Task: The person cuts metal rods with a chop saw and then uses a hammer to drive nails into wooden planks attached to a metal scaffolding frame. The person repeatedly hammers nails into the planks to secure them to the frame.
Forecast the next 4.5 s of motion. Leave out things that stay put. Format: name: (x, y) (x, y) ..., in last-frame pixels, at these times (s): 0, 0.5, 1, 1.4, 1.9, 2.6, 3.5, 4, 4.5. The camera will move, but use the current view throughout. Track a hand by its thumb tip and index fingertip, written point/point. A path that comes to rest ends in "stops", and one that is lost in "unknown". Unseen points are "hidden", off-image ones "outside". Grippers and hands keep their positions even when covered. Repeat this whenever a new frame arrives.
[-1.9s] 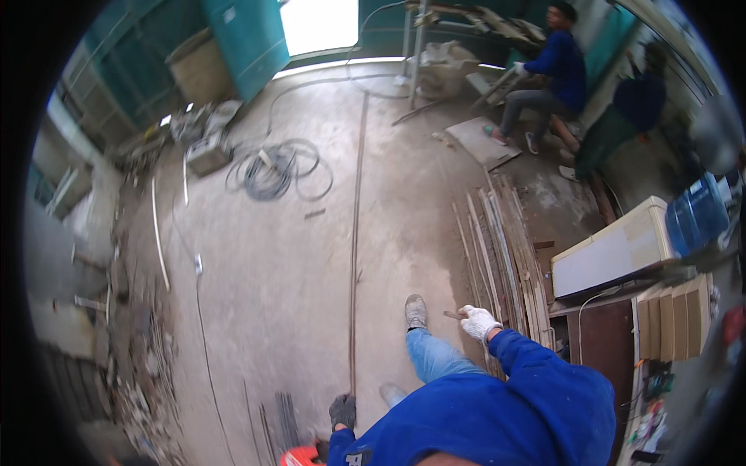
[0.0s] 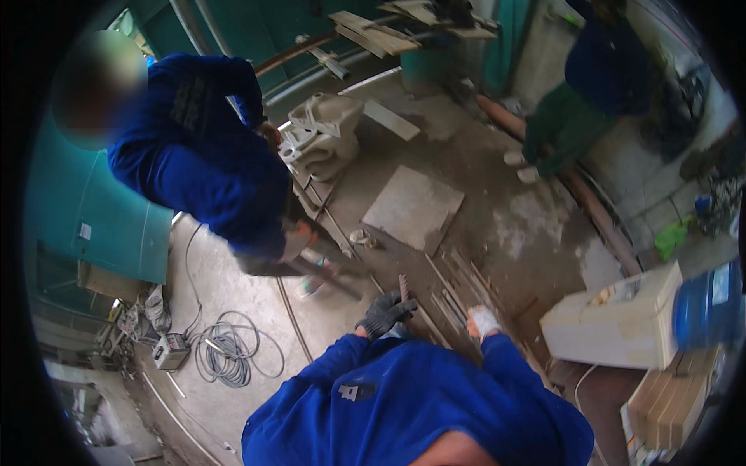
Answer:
short rusty metal rod: (404, 292) (353, 202) (331, 55) (327, 25) (326, 41) (319, 40) stops
left hand: (412, 303)/(413, 298) (359, 201)/(359, 196) (336, 53)/(334, 54) (333, 23)/(330, 24) (329, 42)/(329, 41) (324, 42)/(324, 42) (324, 41)/(323, 39) (329, 38)/(329, 34) (326, 44)/(326, 39)
right hand: (469, 310)/(475, 316) (474, 260)/(476, 264) (461, 140)/(462, 142) (464, 134)/(466, 135) (457, 111)/(460, 115) (456, 127)/(458, 133) (452, 119)/(453, 124) (451, 125)/(455, 131) (454, 130)/(459, 133)

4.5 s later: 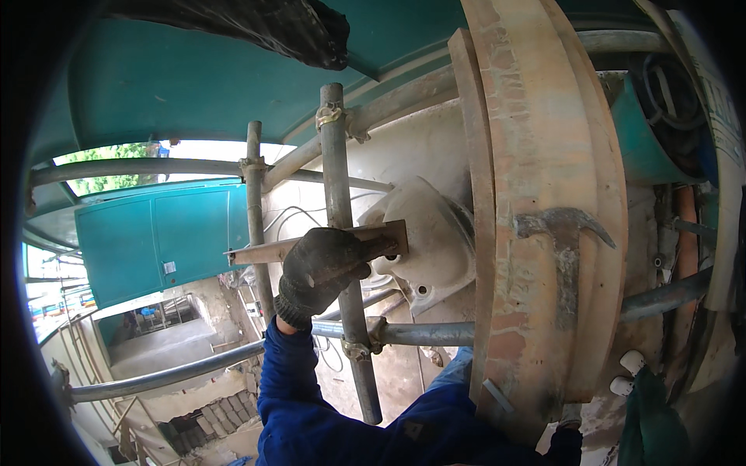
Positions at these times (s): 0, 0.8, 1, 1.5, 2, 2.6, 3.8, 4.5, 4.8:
short rusty metal rod: (330, 276) (339, 291) (333, 289) (330, 275) (335, 234) (360, 206) (385, 183) (394, 176) (392, 175)
left hand: (359, 270)/(359, 249) (373, 284)/(369, 252) (368, 286)/(363, 242) (367, 276)/(364, 262) (360, 245)/(360, 230) (371, 225)/(374, 216) (401, 214)/(392, 197) (404, 203)/(399, 189) (398, 199)/(400, 189)
right hand: (553, 394)/(562, 386) (558, 393)/(568, 381) (558, 394)/(568, 381) (556, 395)/(565, 386) (562, 379)/(566, 374) (576, 378)/(577, 377) (562, 393)/(566, 389) (553, 395)/(557, 390) (550, 394)/(554, 389)

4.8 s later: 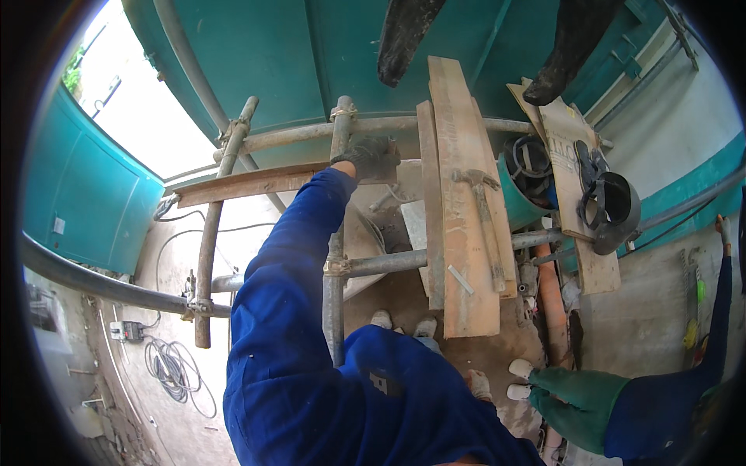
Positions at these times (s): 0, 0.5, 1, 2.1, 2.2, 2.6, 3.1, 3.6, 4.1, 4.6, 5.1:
short rusty metal rod: (393, 146) (393, 146) (393, 146) (386, 146) (386, 147) (384, 146) (385, 146) (388, 146) (383, 119) (439, 197) (465, 157)
claw hammer with wooden handle: (487, 224) (487, 224) (487, 224) (487, 224) (487, 224) (487, 224) (487, 224) (487, 224) (487, 224) (487, 224) (521, 249)
left hand: (393, 158)/(389, 158) (394, 160)/(390, 157) (399, 163)/(392, 157) (387, 161)/(385, 156) (387, 159)/(386, 158) (384, 154)/(384, 157) (387, 161)/(384, 160) (387, 157)/(386, 159) (390, 116)/(391, 123) (450, 198)/(439, 191) (470, 169)/(468, 157)
right hand: (468, 369)/(468, 368) (470, 368)/(469, 368) (473, 366)/(474, 365) (461, 366)/(461, 366) (462, 365)/(462, 365) (463, 362)/(463, 362) (460, 367)/(463, 365) (464, 361)/(464, 360) (475, 363)/(474, 363) (508, 282)/(518, 274) (527, 296)/(522, 295)

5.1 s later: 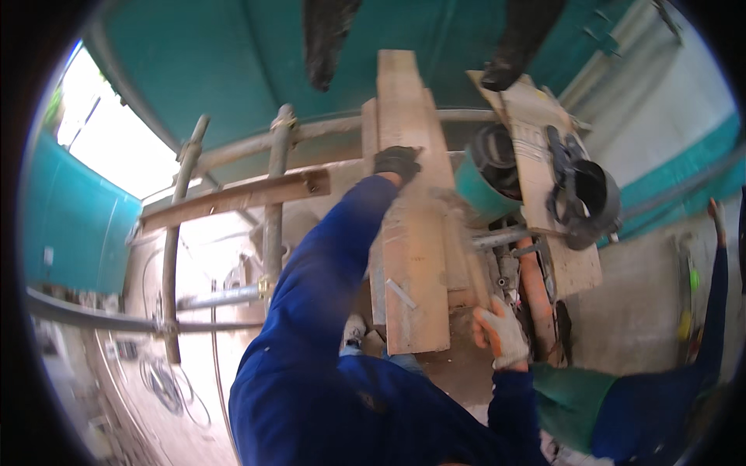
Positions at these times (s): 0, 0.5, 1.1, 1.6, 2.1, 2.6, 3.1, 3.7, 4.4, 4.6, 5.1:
short rusty metal rod: (413, 155) (412, 177) stops
claw hammer with wooden handle: (470, 256) (510, 237) (338, 171) (348, 133) (339, 169) (354, 233) hidden hidden hidden hidden hidden
left hand: (419, 168)/(418, 154) (406, 199)/(395, 185) (288, 256)/(265, 242) (290, 251)/(277, 246) (290, 253)/(274, 243) (284, 254)/(267, 243) (297, 266)/(289, 243) (291, 245)/(281, 244) (293, 242)/(288, 243) (289, 248)/(282, 245) (291, 249)/(282, 243)
right hand: (478, 309)/(475, 306) (497, 298)/(491, 271) (353, 206)/(352, 167) (360, 166)/(366, 147) (344, 194)/(357, 174) (350, 216)/(348, 219) (406, 203)/(392, 214) (324, 190)/(311, 182) (301, 181)/(302, 191) (320, 172)/(324, 190) (359, 197)/(359, 192)

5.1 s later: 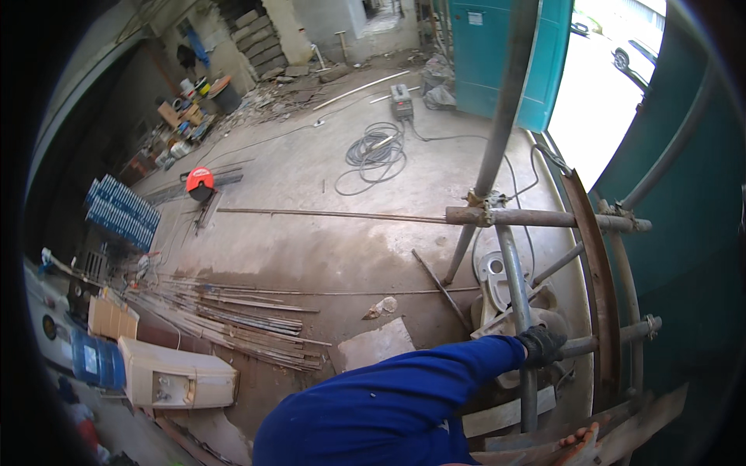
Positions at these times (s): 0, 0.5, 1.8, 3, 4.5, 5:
claw hammer with wooden handle: hidden (582, 434) (602, 424) (627, 379) (632, 367) (624, 423)
left hand: (555, 357)/(559, 344) (542, 353)/(555, 336) (552, 349)/(557, 329) stops
right hand: (596, 427)/(597, 421) (575, 438)/(579, 436) (601, 416)/(594, 420) (618, 381)/(617, 386) (621, 370)/(621, 374) (631, 416)/(625, 416)

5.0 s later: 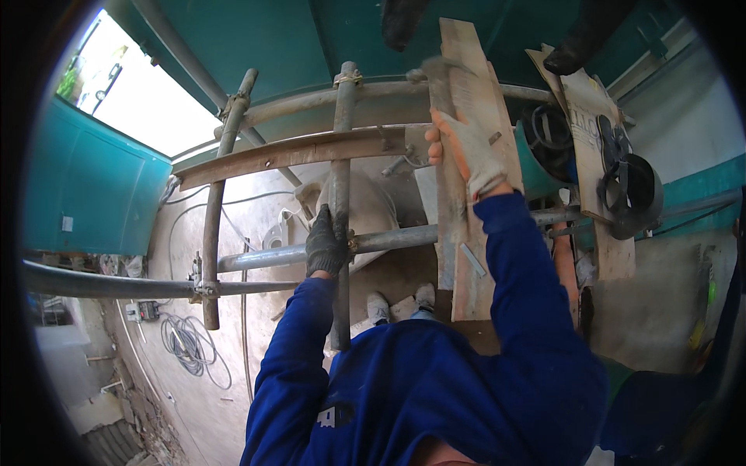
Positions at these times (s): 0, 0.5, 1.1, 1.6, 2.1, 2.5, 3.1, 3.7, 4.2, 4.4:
claw hammer with wooden handle: (444, 122) (429, 192) (427, 190) (430, 187) (411, 175) (361, 110) (391, 104) (383, 111) (393, 112) (416, 90)
right hand: (436, 115)/(436, 120) (427, 155)/(413, 157) (431, 152)/(423, 158) (440, 151)/(430, 156) (397, 169)/(391, 178) (363, 129)/(382, 112) (385, 123)/(397, 123) (383, 122)/(392, 109) (392, 127)/(400, 128) (411, 97)/(416, 100)

